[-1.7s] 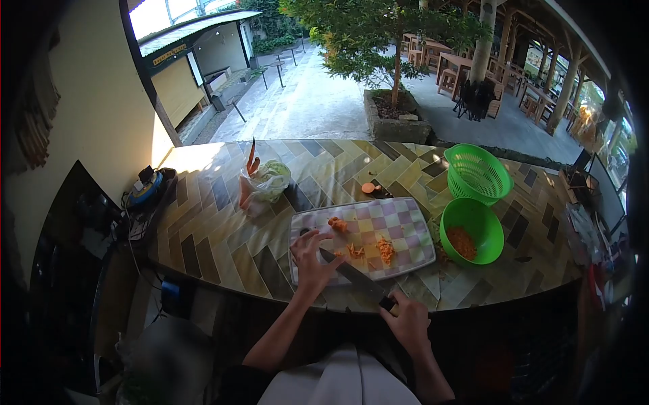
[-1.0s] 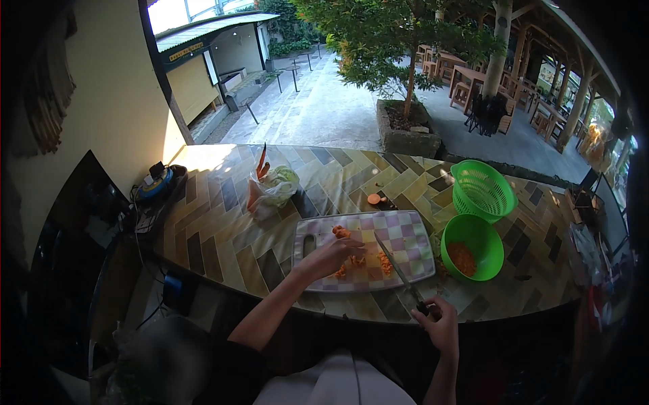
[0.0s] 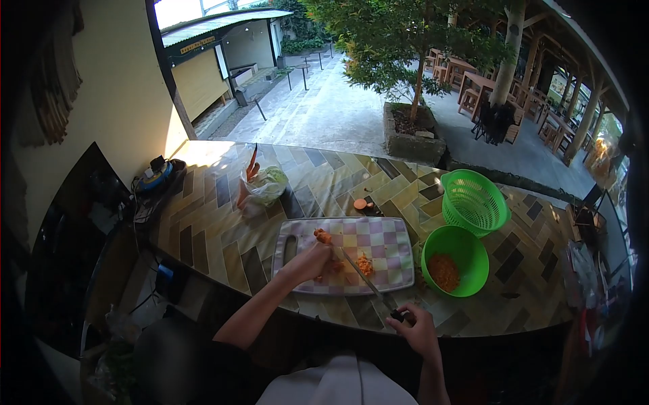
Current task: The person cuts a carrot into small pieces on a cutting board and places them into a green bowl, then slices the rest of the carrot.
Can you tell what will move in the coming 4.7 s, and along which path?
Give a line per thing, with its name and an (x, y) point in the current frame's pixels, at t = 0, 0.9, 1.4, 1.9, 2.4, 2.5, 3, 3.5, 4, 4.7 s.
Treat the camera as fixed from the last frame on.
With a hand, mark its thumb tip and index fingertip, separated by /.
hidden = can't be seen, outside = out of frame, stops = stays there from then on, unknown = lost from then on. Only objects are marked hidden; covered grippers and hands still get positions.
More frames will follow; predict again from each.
kitchen knife with black handle: (374, 288) (371, 279) (367, 291) (337, 294) (337, 296) (336, 296) (345, 297) (350, 298) (344, 300) (351, 306)
small bunch of carrot slices: (336, 264) (337, 263) (307, 257) (293, 276) (307, 278) stops
left hand: (332, 262)/(332, 268) (332, 265)/(329, 266) (313, 268)/(310, 258) (298, 284)/(297, 275) (305, 282)/(310, 271) (304, 282)/(307, 270) (310, 276)/(311, 267) (310, 279)/(310, 273) (304, 284)/(307, 276) (309, 286)/(306, 285)
right hand: (388, 321)/(398, 315) (382, 312)/(392, 309) (379, 319)/(382, 322) (350, 314)/(359, 313) (351, 321)/(360, 320) (351, 323)/(361, 322) (359, 322)/(366, 322) (363, 324)/(370, 324) (361, 328)/(369, 326) (367, 333)/(374, 332)

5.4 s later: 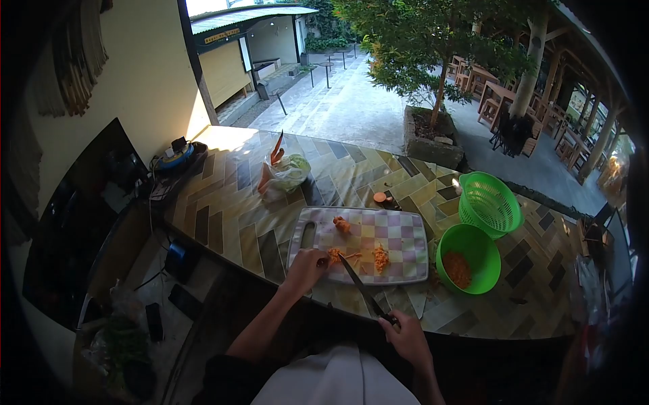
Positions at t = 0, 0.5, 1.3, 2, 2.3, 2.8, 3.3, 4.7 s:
left hand: (326, 263)/(329, 257) (313, 261)/(325, 255) (326, 264)/(325, 259) (324, 265)/(325, 262) (325, 265)/(325, 261) (327, 271)/(323, 270) (324, 264)/(319, 262) (323, 257)/(326, 250)
right hand: (380, 320)/(386, 325) (382, 319)/(388, 319) (373, 322)/(383, 322) (384, 320)/(392, 320) (379, 319)/(387, 321) (379, 321)/(388, 320) (376, 311)/(384, 312) (379, 314)/(388, 314)

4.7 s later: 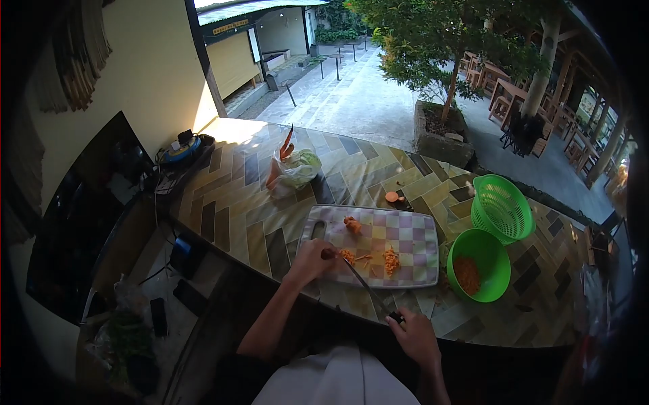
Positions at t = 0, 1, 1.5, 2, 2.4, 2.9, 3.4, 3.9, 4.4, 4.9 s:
kitchen knife with black handle: (369, 290) (367, 292) (359, 293) (352, 290) (356, 282) (349, 286) (349, 286) (360, 280) (368, 284) (381, 295)
small bunch of carrot slices: (330, 254) (332, 268) (330, 269) (330, 267) (331, 269) (329, 267) (327, 267) (338, 265) (328, 247) (342, 252)
left hand: (333, 259)/(336, 251) (330, 269)/(332, 264) (331, 269)/(332, 265) (329, 268)/(329, 265) (328, 271)/(330, 266) (327, 270)/(329, 265) (326, 269)/(327, 265) (339, 267)/(339, 263) (335, 254)/(330, 244) (352, 258)/(347, 251)
right hand: (388, 320)/(397, 320) (384, 317)/(394, 317) (368, 319)/(379, 321) (362, 315)/(372, 317) (363, 304)/(373, 307) (358, 309)/(370, 311) (361, 313)/(373, 314) (370, 303)/(381, 304) (383, 311)/(394, 303) (399, 325)/(409, 316)

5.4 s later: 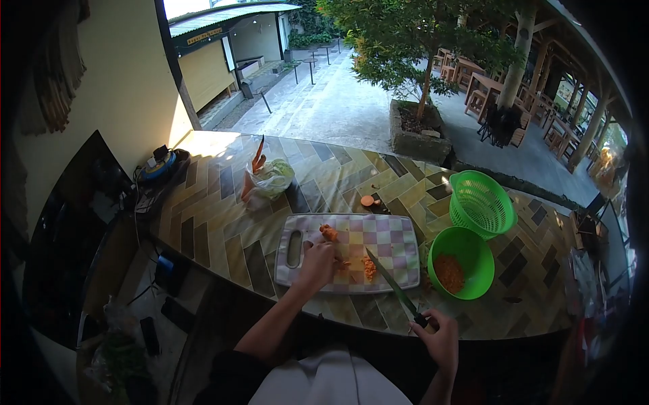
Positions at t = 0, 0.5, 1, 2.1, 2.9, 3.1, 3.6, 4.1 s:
kitchen knife with black handle: (398, 290) (401, 293) (397, 297) (390, 301) (392, 305) stops
left hand: (342, 265)/(338, 260) (338, 268)/(338, 260) (345, 262)/(347, 258) (349, 275)/(357, 272) (343, 271)/(348, 269) (350, 275)/(353, 273) (353, 281)/(360, 279) (349, 278)/(348, 275)
right hand: (411, 324)/(421, 320) (413, 329)/(425, 323) (410, 331)/(421, 325) (406, 336)/(418, 331) (405, 340)/(418, 334) (406, 341)/(419, 335) stops

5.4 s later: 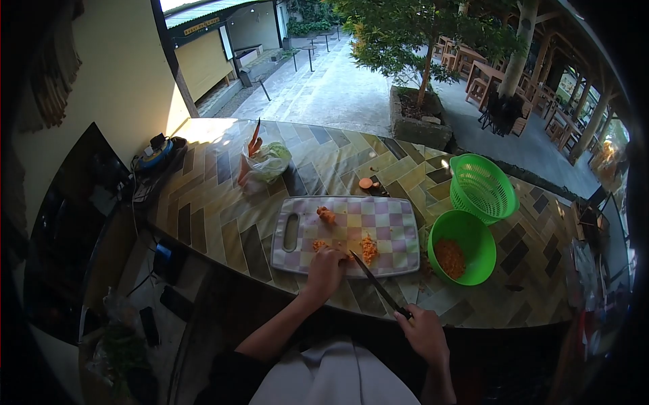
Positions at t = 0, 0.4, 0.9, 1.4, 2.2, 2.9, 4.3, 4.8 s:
kitchen knife with black handle: (381, 289) (380, 290) (379, 291) (382, 290) (386, 283) (355, 274) (359, 269) (358, 264)
thick carrot chunk: (327, 214) (327, 214) (327, 214) (327, 214) (327, 214) (327, 214) (325, 217) (321, 241)
left hand: (345, 262)/(347, 258) (343, 264)/(346, 258) (344, 261)/(339, 249) (341, 263)/(339, 250) (337, 261)/(335, 254) (285, 239)/(278, 244) (328, 227)/(333, 216) (329, 248)/(328, 233)
right hand: (396, 314)/(404, 315) (395, 317)/(407, 320) (395, 317)/(408, 319) (397, 314)/(410, 317) (400, 310)/(410, 314) (361, 299)/(370, 310) (361, 294)/(369, 304) (363, 286)/(372, 294)

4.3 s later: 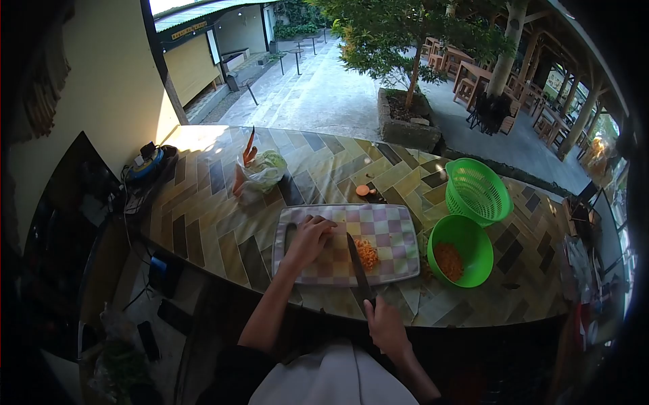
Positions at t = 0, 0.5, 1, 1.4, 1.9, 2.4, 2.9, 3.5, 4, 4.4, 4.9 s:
kitchen knife with black handle: (362, 277) (360, 272) (370, 265) (377, 257) (370, 264) (347, 260) (342, 263) (336, 253) (347, 260) stops
thick carrot chunk: (324, 227) (323, 251) (324, 258) (325, 259) (326, 258) (329, 256) (330, 256) (328, 255) (329, 256) (327, 258) (321, 252)
left hand: (328, 237)/(333, 226) (331, 258)/(330, 243) (328, 262)/(328, 248) (328, 264)/(328, 249) (328, 263)/(327, 248) (332, 259)/(332, 245) (331, 258)/(332, 245) (331, 259)/(332, 246) (331, 262)/(332, 248) (328, 263)/(329, 250) (321, 255)/(322, 244)
right hand: (366, 302)/(373, 311) (366, 293)/(375, 301) (374, 284)/(383, 290) (378, 280)/(388, 285) (377, 287)/(386, 290) (355, 285)/(362, 287) (349, 289)/(358, 290) (340, 276)/(349, 278) (353, 284)/(361, 285) stops

